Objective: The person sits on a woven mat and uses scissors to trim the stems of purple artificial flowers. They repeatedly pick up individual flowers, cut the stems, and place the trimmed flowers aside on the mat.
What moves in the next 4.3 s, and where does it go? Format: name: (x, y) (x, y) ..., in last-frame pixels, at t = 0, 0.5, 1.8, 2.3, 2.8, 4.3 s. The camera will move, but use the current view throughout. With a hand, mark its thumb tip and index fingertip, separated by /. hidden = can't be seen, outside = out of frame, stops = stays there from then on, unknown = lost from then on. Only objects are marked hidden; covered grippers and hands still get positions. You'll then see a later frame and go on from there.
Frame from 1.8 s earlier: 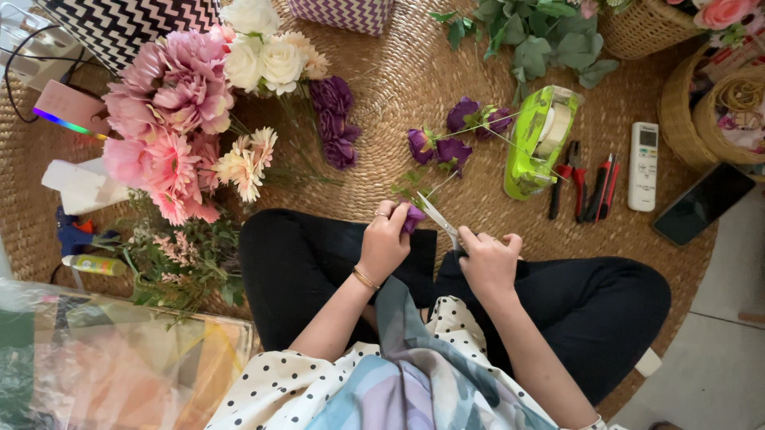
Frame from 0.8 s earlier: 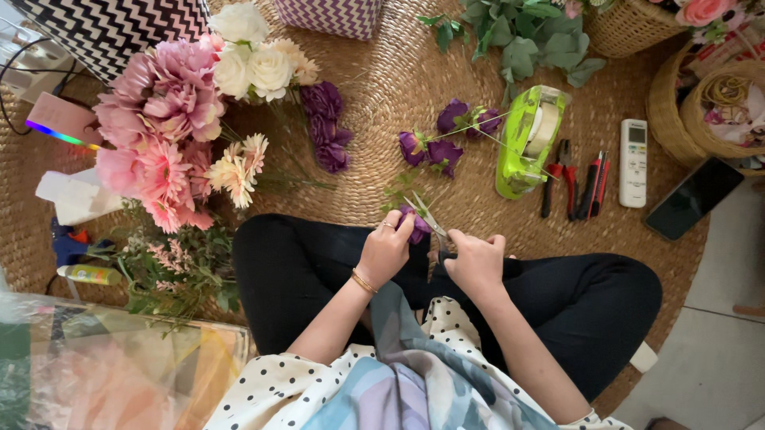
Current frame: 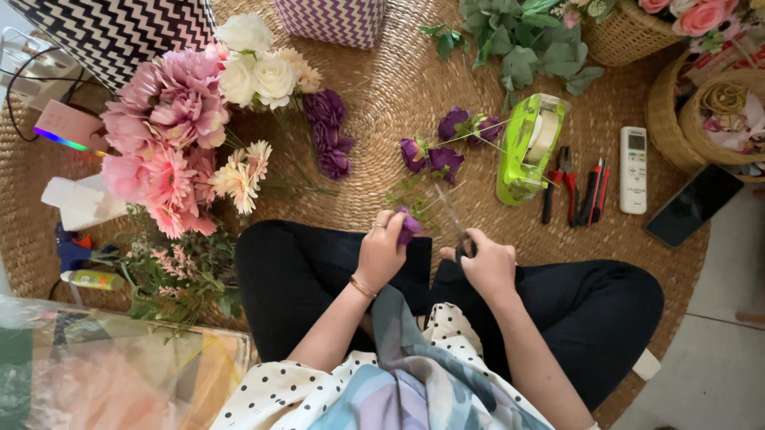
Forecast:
black-handled scissors: (459, 229) (454, 235) (441, 253) stops
purple artificial flower: (408, 226) (386, 212) (391, 222) (391, 223) (391, 224) (398, 238)
left hand: (400, 239)/(404, 214) (393, 220)/(378, 192) (410, 229)/(397, 211) (405, 230)/(396, 211) (406, 232)/(398, 210) (407, 247)/(405, 227)
right hand: (446, 256)/(460, 239) (437, 257)/(456, 238) (434, 280)/(436, 256) (438, 278)/(446, 252) (441, 277)/(447, 252) (433, 282)/(441, 259)

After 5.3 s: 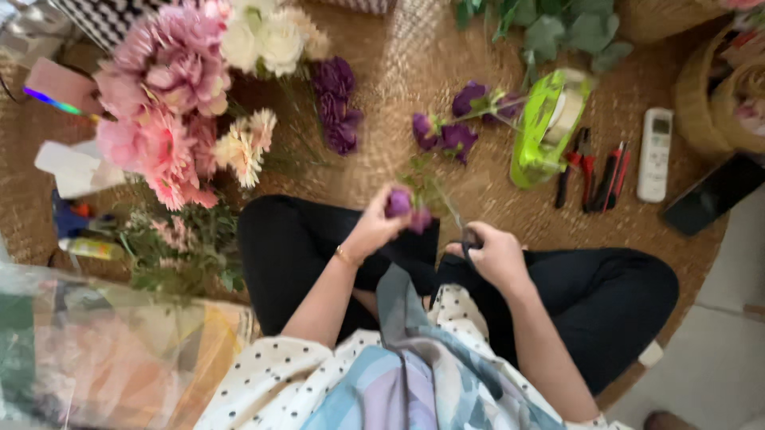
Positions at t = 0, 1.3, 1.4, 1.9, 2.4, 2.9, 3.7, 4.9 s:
black-handled scissors: (460, 227) (446, 234) (447, 234) (445, 233) (440, 230) (479, 217) (449, 251) (449, 251)
purple artificial flower: (405, 208) (411, 207) (412, 208) (411, 208) (417, 214) (384, 193) (431, 217) (404, 203)
left hand: (414, 216)/(409, 192) (410, 206)/(405, 186) (411, 207)/(407, 188) (411, 209)/(406, 187) (415, 215)/(415, 195) (395, 190)/(387, 176) (425, 215)/(432, 204) (408, 205)/(409, 192)
right hand: (448, 251)/(463, 236) (423, 256)/(434, 237) (423, 255)/(434, 235) (420, 253)/(434, 240) (416, 251)/(431, 234) (450, 229)/(467, 214) (424, 225)/(429, 212) (406, 219)/(408, 194)

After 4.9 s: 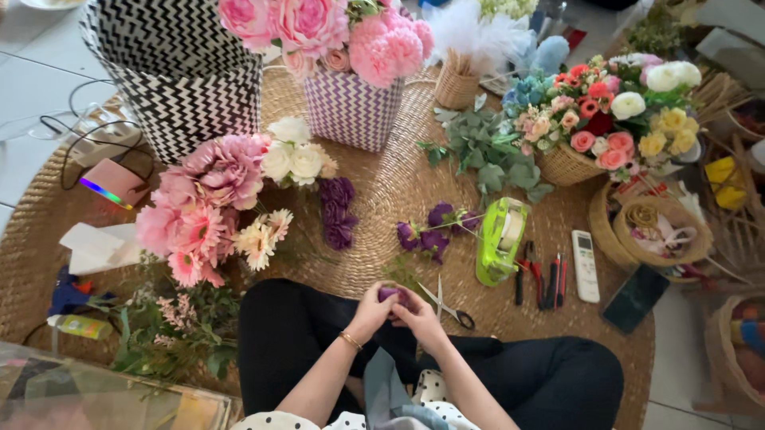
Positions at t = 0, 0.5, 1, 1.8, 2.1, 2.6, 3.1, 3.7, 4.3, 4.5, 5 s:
purple artificial flower: (392, 295) (403, 305) (393, 300) (403, 324) (400, 329) (400, 327) (400, 327) (397, 324) (350, 238) (354, 236) (361, 231)
left hand: (396, 296)/(396, 286) (400, 295)/(405, 289) (399, 304)/(394, 299) (412, 316)/(416, 310) (411, 309)/(417, 314) (411, 309)/(413, 317) (410, 310)/(414, 312) (413, 308)/(416, 309) (370, 254)/(357, 235) (377, 214)/(367, 198) (380, 221)/(376, 197)
right hand: (394, 308)/(396, 288) (392, 314)/(393, 298) (412, 299)/(411, 283) (423, 295)/(419, 292) (417, 297)/(411, 294) (418, 295)/(413, 293) (417, 294)/(414, 293) (437, 284)/(428, 289) (475, 296)/(476, 283) (476, 300)/(475, 289) (467, 299)/(468, 288)

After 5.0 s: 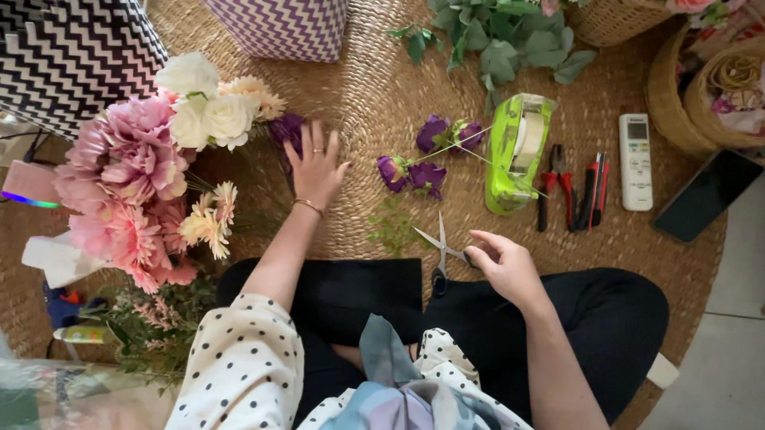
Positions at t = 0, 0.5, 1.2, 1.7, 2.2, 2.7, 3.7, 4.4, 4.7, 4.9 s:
black-handled scissors: (445, 250) (445, 250) (447, 252) (441, 256) (464, 242) (456, 239) (421, 277) (402, 290) (397, 292) (393, 302)
purple artificial flower with long stem: (392, 172) (387, 164) (363, 257) (376, 256) (364, 198) (357, 203) (404, 285) (358, 243) (352, 249) (350, 252)
left hand: (349, 164)/(335, 134) (399, 176)/(391, 149) (374, 263)/(362, 236) (383, 253)/(378, 234) (378, 189)/(368, 169) (365, 199)/(347, 173) (395, 271)/(407, 265) (374, 249)/(354, 231) (365, 253)/(339, 224) (362, 253)/(341, 233)
right hand: (466, 252)/(468, 235) (466, 249)/(467, 233) (441, 281)/(456, 255) (444, 282)/(458, 260) (458, 270)/(471, 246) (435, 260)/(459, 242) (406, 293)/(409, 276) (393, 317)/(395, 286) (394, 324)/(392, 295) (388, 331)/(386, 301)

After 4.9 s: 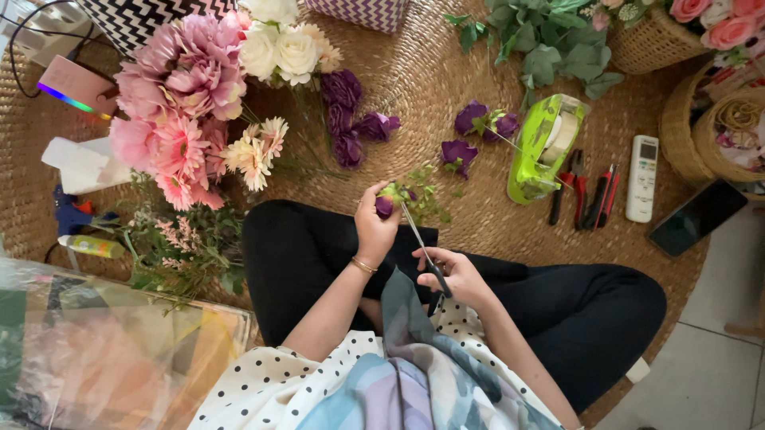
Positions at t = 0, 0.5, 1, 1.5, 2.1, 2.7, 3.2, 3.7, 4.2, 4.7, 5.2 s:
black-handled scissors: (426, 254) (426, 247) (432, 245) (433, 248) (441, 245) stops
purple artificial flower with long stem: (390, 203) (389, 206) (408, 218) (413, 220) (397, 206) (400, 209) (402, 212) (404, 212) (403, 212) stops
left hand: (401, 206)/(387, 183) (399, 207)/(386, 185) (415, 224)/(406, 198) (415, 226)/(410, 202) (409, 217)/(402, 190) (410, 221)/(406, 195) (410, 219)/(408, 195) (413, 225)/(413, 198) (412, 224)/(411, 199) (411, 221)/(407, 197) (408, 218)/(403, 194)
right hand: (416, 281)/(415, 255) (420, 273)/(416, 250) (425, 254)/(417, 243) (422, 257)/(419, 247) (429, 272)/(435, 248) (429, 272)/(442, 256) (431, 274)/(452, 265) (431, 271)/(446, 260) (430, 270)/(441, 253) (431, 268)/(445, 249) (431, 273)/(447, 247)

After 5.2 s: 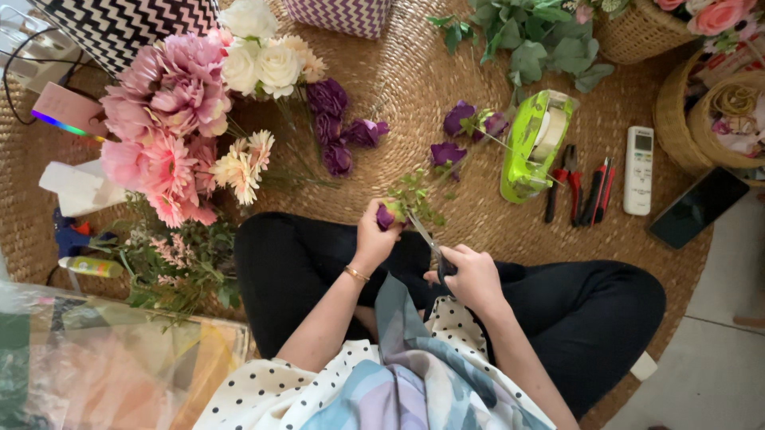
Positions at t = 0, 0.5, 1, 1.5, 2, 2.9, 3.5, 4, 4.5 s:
black-handled scissors: (433, 246) (434, 247) (431, 249) (449, 251) (434, 269) (420, 261) stops
purple artificial flower with long stem: (390, 215) (398, 223) (403, 227) (397, 218) (397, 220) (401, 223) (402, 224) (400, 220) (397, 210)
left hand: (399, 224)/(393, 201) (405, 233)/(403, 209) (407, 234)/(408, 211) (402, 235)/(400, 209) (396, 237)/(401, 214) (400, 246)/(413, 210) (402, 245)/(414, 209) (398, 235)/(402, 204) (405, 218)/(399, 194)
right hand: (424, 279)/(439, 252) (423, 277)/(435, 256) (415, 274)/(430, 256) (429, 275)/(444, 261) (433, 295)/(428, 285) (436, 271)/(407, 274) (432, 270)/(408, 273) (436, 263)/(414, 265) (434, 274)/(413, 274)

